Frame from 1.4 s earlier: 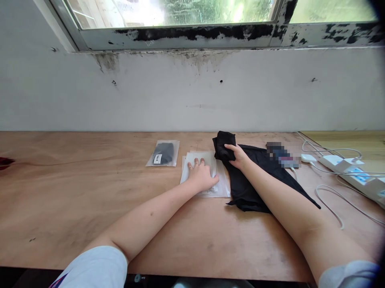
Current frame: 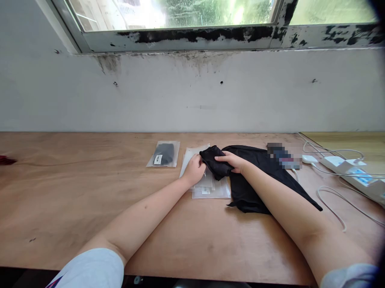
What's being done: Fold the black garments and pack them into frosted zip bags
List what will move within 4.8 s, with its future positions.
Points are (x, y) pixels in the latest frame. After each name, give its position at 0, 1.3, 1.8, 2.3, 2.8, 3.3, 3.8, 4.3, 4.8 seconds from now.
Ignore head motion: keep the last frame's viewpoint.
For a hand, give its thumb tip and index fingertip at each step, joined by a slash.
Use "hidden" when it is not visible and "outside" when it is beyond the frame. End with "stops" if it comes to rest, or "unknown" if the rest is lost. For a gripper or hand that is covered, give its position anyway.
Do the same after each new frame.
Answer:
folded black garment: (215, 162) (210, 164) (207, 166) (204, 168) (201, 170) (198, 169) (190, 173) (195, 173) (196, 174)
frosted zip bag: (196, 166) (196, 166) (196, 166) (201, 170) (199, 170) (199, 172) (195, 172) (201, 174) (201, 175)
left hand: (202, 162)/(204, 163) (213, 170)/(217, 171) (213, 170)/(217, 170) (210, 163)/(210, 163) (208, 160)/(204, 152) (209, 166)/(202, 155) (199, 167)/(194, 155) (205, 170)/(201, 157) (207, 171)/(209, 161)
right hand: (214, 159)/(212, 157) (207, 161)/(208, 163) unknown

